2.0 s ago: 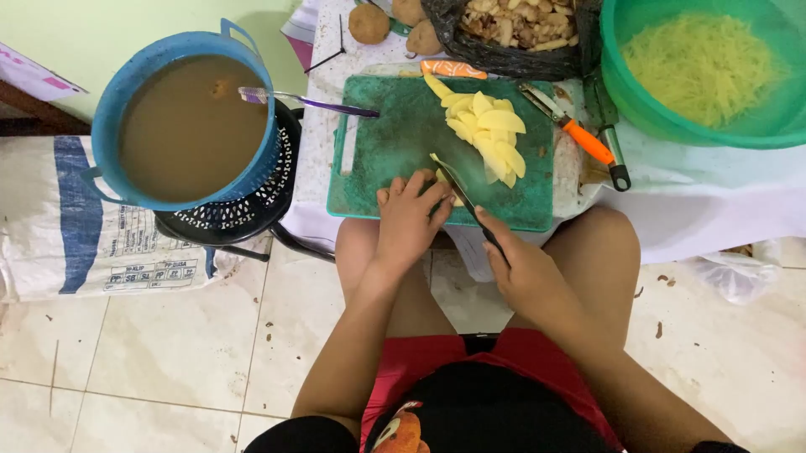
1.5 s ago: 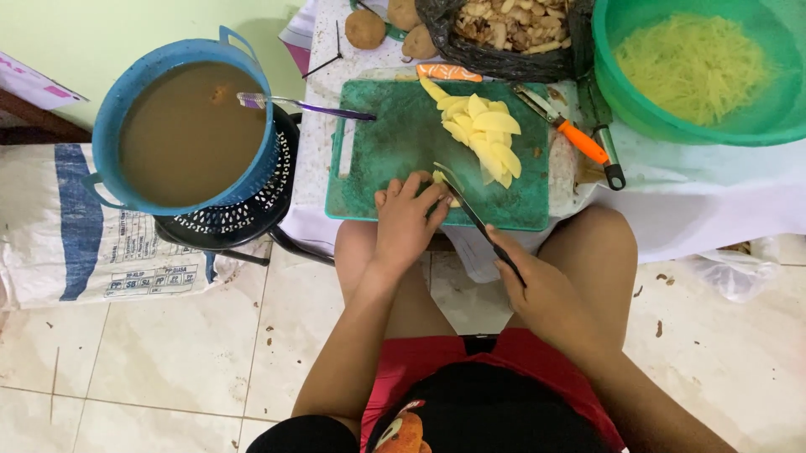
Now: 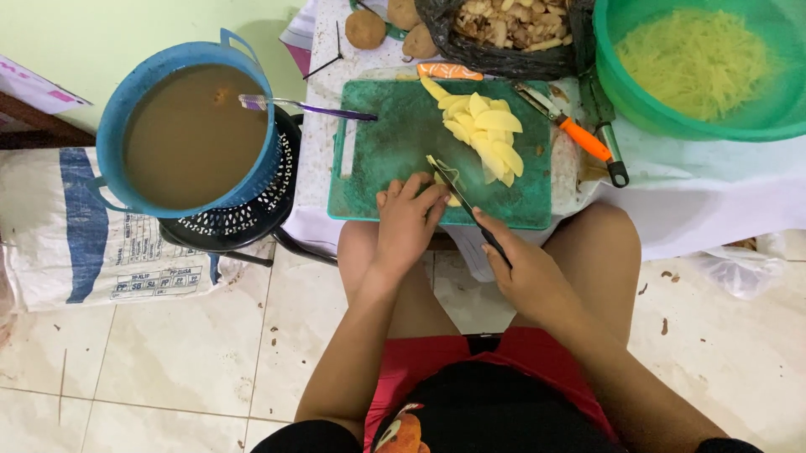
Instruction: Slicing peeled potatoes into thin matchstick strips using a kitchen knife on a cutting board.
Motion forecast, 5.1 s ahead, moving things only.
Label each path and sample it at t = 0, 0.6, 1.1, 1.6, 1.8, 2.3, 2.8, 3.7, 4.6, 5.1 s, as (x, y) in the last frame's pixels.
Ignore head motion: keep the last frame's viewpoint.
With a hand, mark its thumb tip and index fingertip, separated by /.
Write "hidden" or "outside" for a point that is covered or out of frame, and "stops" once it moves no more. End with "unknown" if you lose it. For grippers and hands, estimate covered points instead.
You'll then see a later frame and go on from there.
black-handled kitchen knife: (472, 214) (483, 223) (471, 213) (484, 229) (477, 215) (459, 203) (472, 212) (477, 224) (475, 226) (472, 221)
right hand: (490, 248)/(476, 213) (505, 258)/(492, 224) (491, 248)/(478, 217) (505, 267)/(494, 232) (496, 249)/(486, 213) (475, 236)/(466, 200) (493, 246)/(479, 212) (497, 261)/(484, 225) (496, 261)/(482, 224) (494, 252)/(476, 216)

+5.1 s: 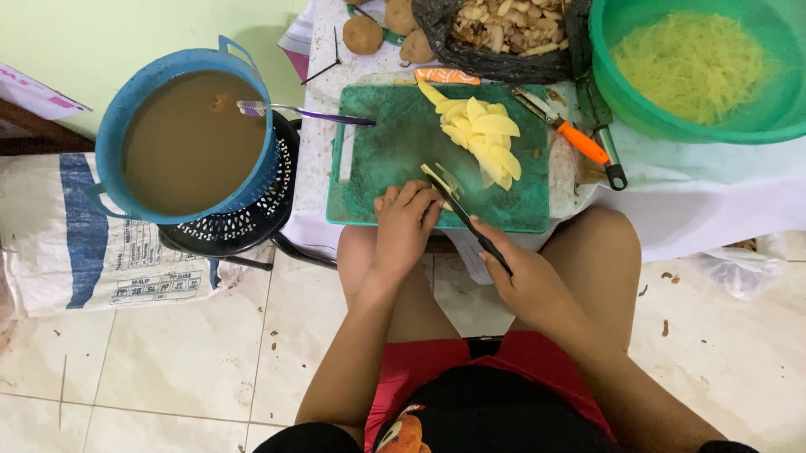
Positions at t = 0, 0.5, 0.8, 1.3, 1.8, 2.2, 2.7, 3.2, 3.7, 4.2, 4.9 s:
black-handled kitchen knife: (470, 224) (478, 237) (475, 211) (453, 207) (469, 217) (463, 220) (488, 249) (472, 229) (475, 235) (472, 230) (483, 237)
right hand: (492, 255)/(474, 219) (497, 268)/(483, 235) (493, 242)/(481, 209) (489, 253)/(475, 218) (491, 250)/(477, 215) (480, 250)/(467, 215) (511, 281)/(497, 246) (492, 258)/(476, 225) (494, 265)/(480, 232) (491, 260)/(476, 226) (505, 266)/(491, 233)

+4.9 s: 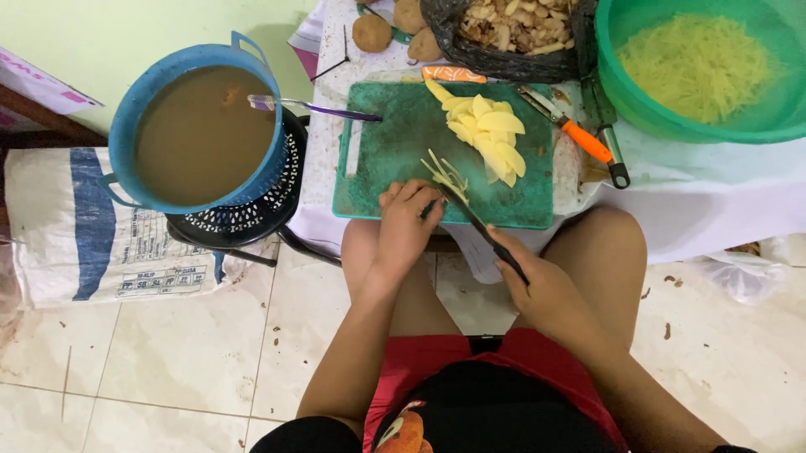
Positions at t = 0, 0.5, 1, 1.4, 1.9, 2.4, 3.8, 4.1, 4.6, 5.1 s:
black-handled kitchen knife: (486, 235) (487, 231) (502, 239) (525, 237) (480, 224) (488, 221) (778, 27) (715, 73) (727, 37) (579, 143)
left hand: (443, 196)/(444, 200) (433, 189)/(435, 190) (465, 231)/(462, 196) (444, 211)/(426, 168) (464, 222)/(433, 186) (452, 222)/(424, 178) (446, 170)/(425, 135) (444, 170)/(426, 137) (449, 171)/(444, 152) (504, 140)/(507, 121)
right hand: (507, 264)/(494, 231) (501, 254)/(486, 230) (518, 267)/(500, 239) (543, 253)/(530, 219) (494, 242)/(490, 217) (506, 233)/(499, 207) (783, 67)/(803, 25) (726, 95)/(734, 75) (732, 78)/(765, 33) (585, 168)/(593, 140)

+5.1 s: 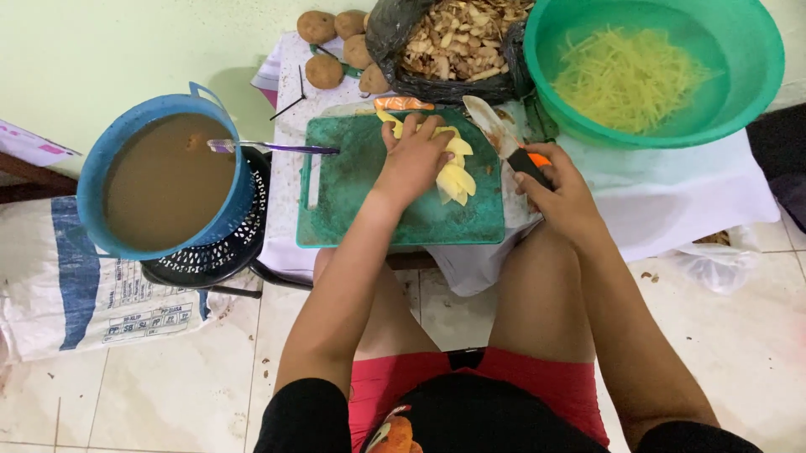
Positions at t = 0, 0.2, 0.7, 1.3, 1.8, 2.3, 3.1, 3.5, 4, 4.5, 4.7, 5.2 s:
black-handled kitchen knife: (514, 154) (518, 161) (464, 217) (424, 223) (427, 223) (417, 216) (429, 219) (424, 218) (442, 239) (428, 224) (423, 219) (434, 231)
stack of potato slices / matchsticks: hidden (410, 130) (400, 206) stops
left hand: (448, 156)/(450, 138) (444, 152)/(443, 144) (388, 213)/(400, 214) (405, 219)/(403, 201) stops
right hand: (522, 176)/(526, 150) (528, 185)/(534, 162) (485, 244)/(479, 212) (441, 249)/(428, 215) (445, 246)/(430, 216) (435, 241)/(420, 212) (449, 248)/(435, 216) (445, 246)/(427, 218) (464, 269)/(452, 246) (450, 251)/(434, 222) (439, 245)/(427, 220) (463, 262)/(446, 236)

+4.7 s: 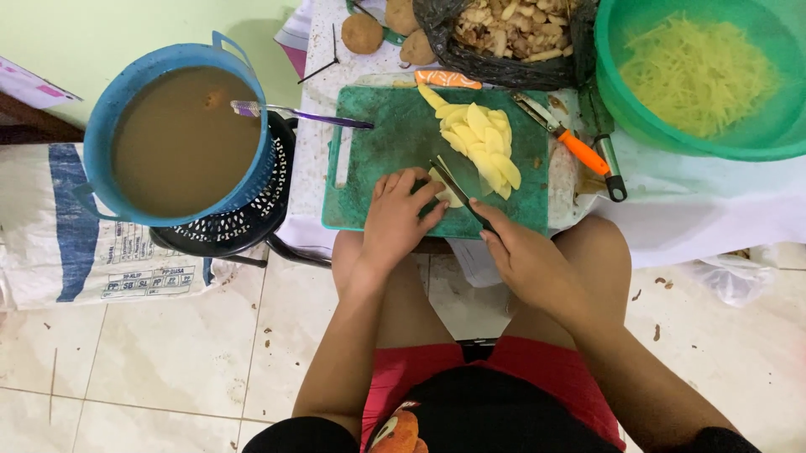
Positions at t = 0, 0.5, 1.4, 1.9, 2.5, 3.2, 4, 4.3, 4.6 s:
black-handled kitchen knife: (472, 208) (481, 221) (470, 208) (484, 229) (468, 208) (487, 228) (469, 212) (488, 233) (473, 209)
right hand: (488, 238)/(476, 209) (510, 258)/(493, 227) (487, 237)/(474, 209) (508, 267)/(493, 237) (487, 237)/(473, 208) (509, 261)/(493, 231) (489, 245)/(474, 219) (506, 266)/(495, 236) (488, 236)/(473, 206)

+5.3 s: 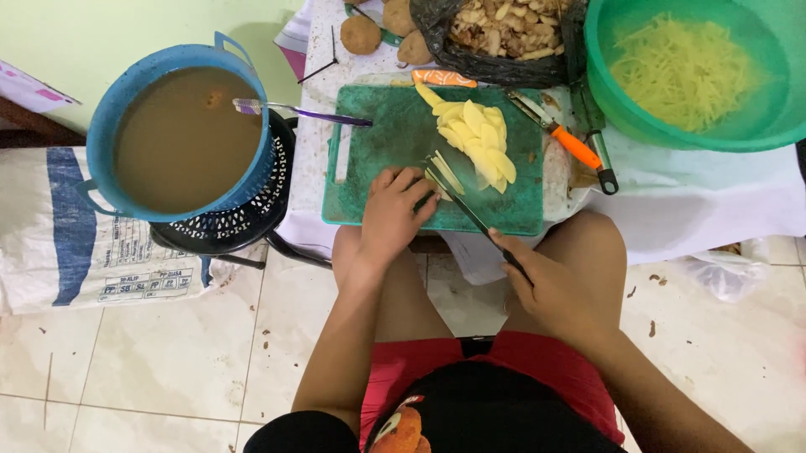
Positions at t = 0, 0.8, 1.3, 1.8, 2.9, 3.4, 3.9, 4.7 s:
black-handled kitchen knife: (486, 232) (460, 207) (472, 214) (470, 216) (479, 226) (510, 223) (467, 224) (461, 220)
left hand: (437, 194)/(436, 190) (435, 193)/(434, 188) (439, 193)/(437, 190) (436, 194)/(438, 189) (436, 195)/(436, 193) (440, 197)/(442, 190) (439, 197)/(445, 188) (404, 175)/(388, 148)
right hand: (507, 267)/(497, 236) (480, 237)/(466, 208) (489, 241)/(474, 209) (488, 248)/(471, 218) (496, 254)/(482, 223) (516, 242)/(512, 210) (471, 237)/(472, 208) (467, 232)/(462, 199)

